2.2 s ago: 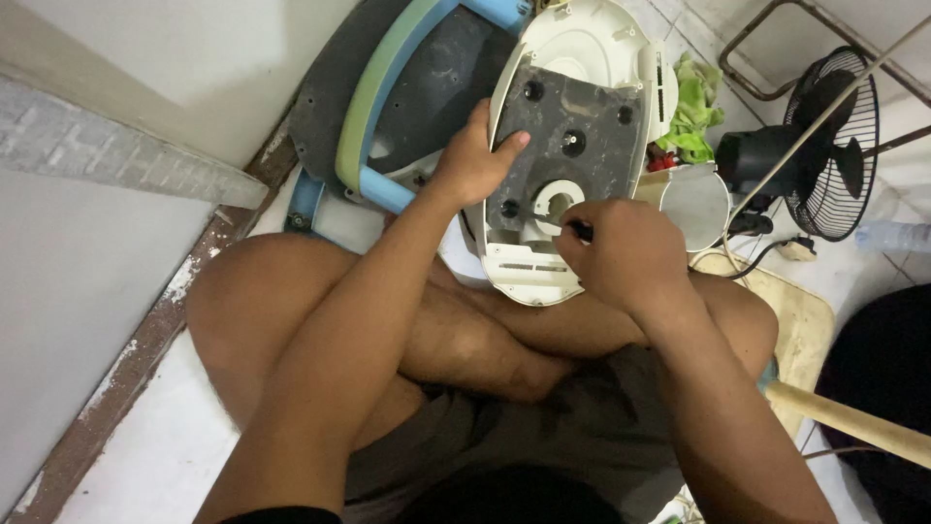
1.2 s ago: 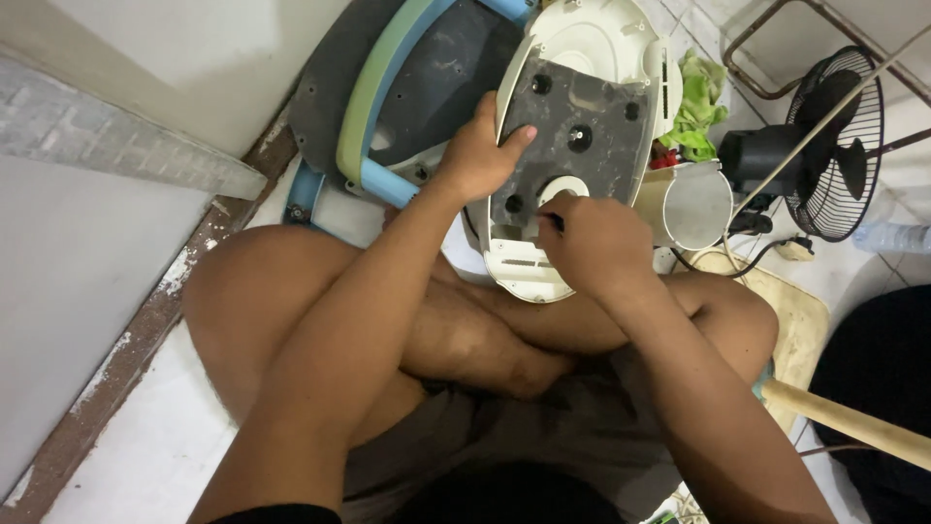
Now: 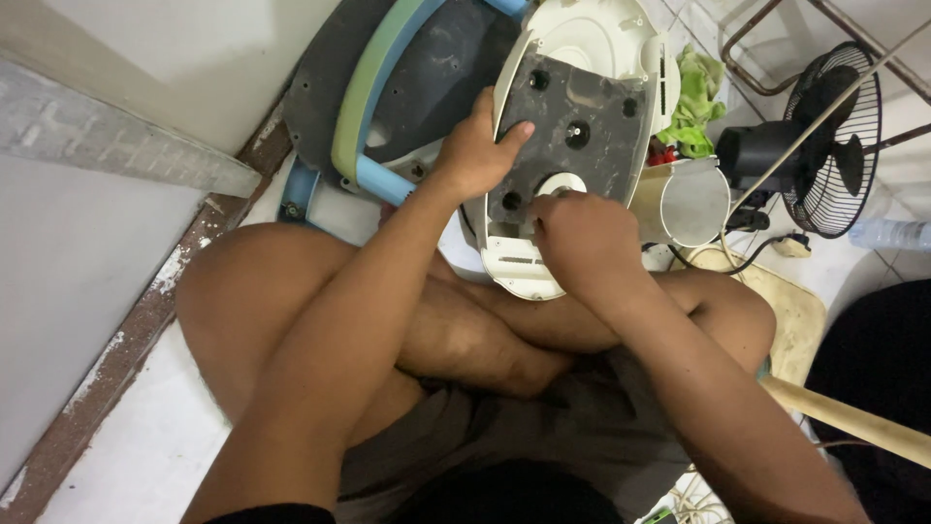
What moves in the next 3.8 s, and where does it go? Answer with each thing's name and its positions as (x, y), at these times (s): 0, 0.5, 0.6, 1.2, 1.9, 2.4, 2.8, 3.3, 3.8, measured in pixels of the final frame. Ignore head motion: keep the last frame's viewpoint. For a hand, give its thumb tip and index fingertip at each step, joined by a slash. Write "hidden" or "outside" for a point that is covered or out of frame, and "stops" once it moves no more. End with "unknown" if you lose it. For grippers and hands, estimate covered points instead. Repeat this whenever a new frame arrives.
black-handled screwdriver: (538, 215) (537, 192) hidden hidden hidden hidden hidden hidden hidden
left hand: (526, 124)/(497, 90) (528, 123)/(499, 89) (530, 126)/(500, 95) (521, 123)/(505, 100) (519, 126)/(503, 101) (521, 123)/(498, 92) (521, 124)/(512, 106) (519, 123)/(510, 105) (521, 125)/(510, 98)
right hand: (540, 223)/(541, 224) (543, 205)/(518, 193) (545, 205)/(515, 195) (524, 233)/(521, 233) (527, 225)/(526, 228) (523, 237)/(515, 241) (529, 188)/(546, 192) (500, 241)/(500, 239) (541, 202)/(517, 180)

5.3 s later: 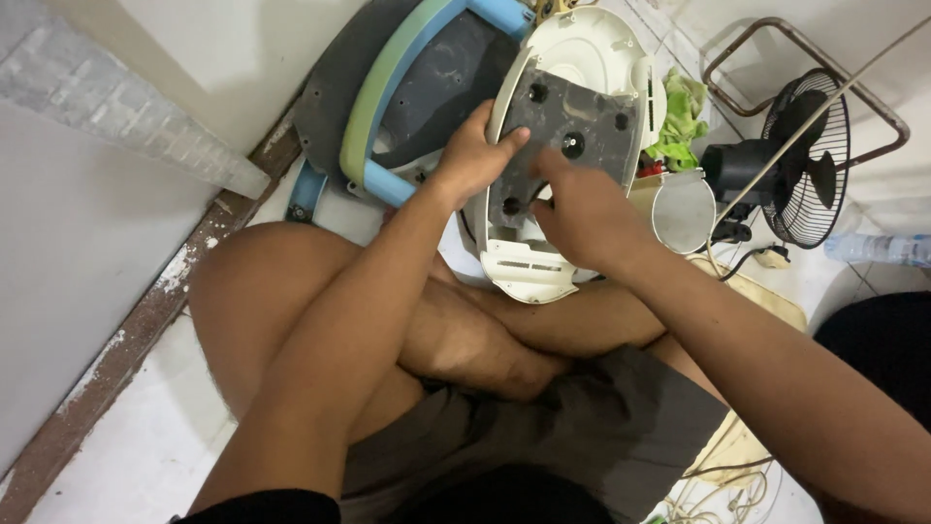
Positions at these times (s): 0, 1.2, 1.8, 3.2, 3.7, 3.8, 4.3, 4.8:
cream oval appliance housing: (561, 154) (561, 152) (561, 153) (582, 152) (554, 155) (554, 154) (566, 153) (564, 153)
black-handled screwdriver: hidden hidden hidden (651, 279) (583, 290) (579, 281) (564, 285) (588, 274)
white plastic ring: hidden hidden hidden (595, 198) (560, 205) (560, 202) (572, 202) (572, 200)
left hand: (529, 132)/(509, 105) (524, 129)/(514, 110) (522, 127)/(512, 107) (578, 164)/(589, 107) (619, 102)/(575, 88) (619, 101)/(573, 87) (625, 100)/(567, 102) (621, 99)/(563, 99)
right hand: (537, 208)/(539, 183) (518, 198)/(548, 194) (543, 202)/(543, 184) (660, 223)/(643, 262) (593, 230)/(585, 248) (600, 224)/(578, 241) (588, 228)/(573, 244) (583, 235)/(576, 247)

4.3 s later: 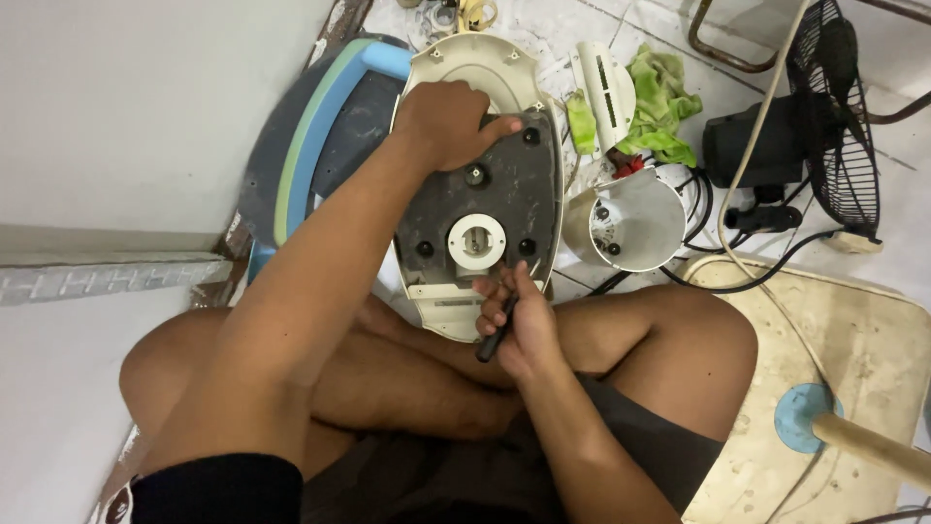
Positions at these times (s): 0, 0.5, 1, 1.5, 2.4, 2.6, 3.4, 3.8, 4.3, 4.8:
black-handled screwdriver: (500, 326) (507, 315) (515, 300) (557, 316) (508, 299) (509, 289) (520, 306) (498, 304) (490, 317) (542, 297)
white plastic ring: (476, 242) (470, 244) (473, 242) (559, 223) (395, 246) (319, 185) (352, 176) stops
left hand: (520, 121)/(460, 139) (513, 122)/(452, 138) (507, 135)/(474, 114) (422, 216)/(421, 190) (368, 267)/(368, 239) (289, 204)/(272, 187) (492, 346)/(490, 291) (469, 317)/(484, 293) (461, 326)/(477, 303) (470, 310)/(465, 261)
right hand: (521, 261)/(506, 280) (495, 274)/(493, 287) (495, 266)/(490, 266) (570, 253)/(563, 267) (496, 292)/(488, 289) (495, 289)/(490, 285) (540, 285)/(545, 263) (546, 298)/(538, 281) (519, 307)/(510, 303) (560, 288)/(560, 285)

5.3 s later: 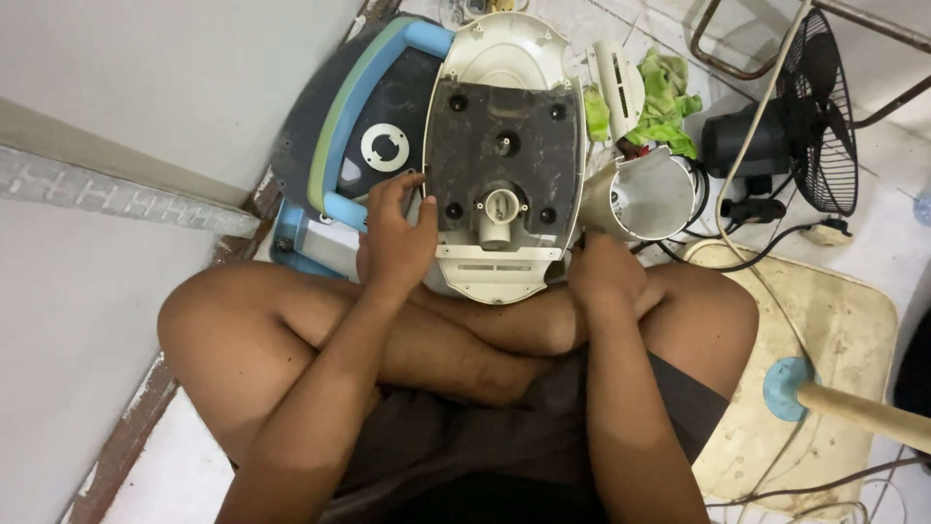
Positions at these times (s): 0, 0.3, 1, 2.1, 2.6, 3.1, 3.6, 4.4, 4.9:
left hand: (431, 199)/(424, 181) (435, 204)/(420, 177) (456, 198)/(415, 161) (462, 227)/(416, 146) stops
right hand: (577, 245)/(583, 254) (570, 253)/(581, 258) (512, 138)/(505, 83) (503, 138)/(493, 87) (506, 138)/(495, 83) (503, 138)/(491, 84) (446, 77)/(472, 98) (456, 68)/(471, 93) (477, 56)/(471, 63)

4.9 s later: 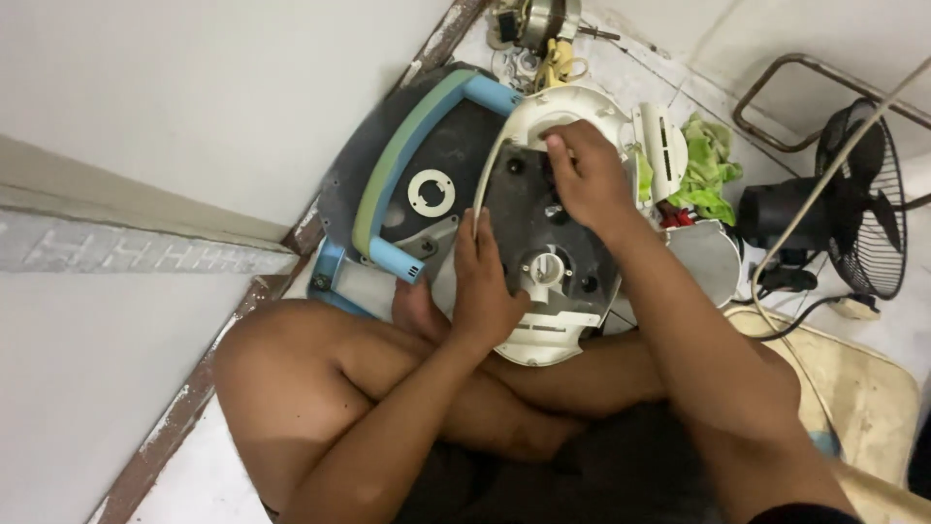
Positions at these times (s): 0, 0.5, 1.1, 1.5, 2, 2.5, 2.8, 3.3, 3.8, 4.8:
black-handled screwdriver: (589, 333) (589, 333) (586, 335) (672, 287) (574, 179) (550, 164) (536, 161) stops
right hand: (553, 127)/(542, 129) (618, 338)/(624, 339) (588, 315)/(599, 304) (660, 295)/(671, 260) (560, 186)/(563, 173) (543, 180)/(543, 164) (530, 176)/(555, 170) (541, 170)/(549, 172) stops

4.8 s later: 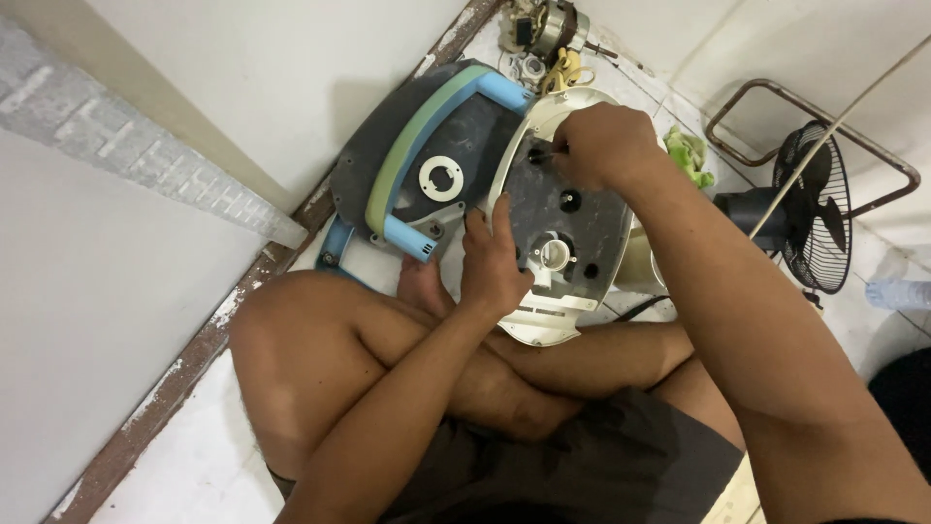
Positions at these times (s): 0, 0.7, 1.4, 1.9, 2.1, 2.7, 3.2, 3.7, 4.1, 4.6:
black-handled screwdriver: (556, 153) (555, 152) hidden hidden hidden (586, 127) (566, 129) (565, 133) stops
left hand: (522, 268)/(500, 194) (523, 268)/(499, 195) (522, 271)/(501, 196) (521, 271)/(501, 197) (522, 271)/(501, 197) (522, 270)/(499, 196) (518, 272)/(498, 191) (515, 261)/(514, 192) (519, 265)/(515, 189) (539, 218)/(500, 186)
right hand: (557, 157)/(560, 156) (556, 160)/(565, 157) (554, 145)/(569, 153) (539, 141)/(574, 154) (559, 145)/(570, 152) (586, 137)/(590, 142) (556, 127)/(572, 140) (548, 130)/(564, 145) (545, 140)/(562, 154) (546, 143)/(565, 160)

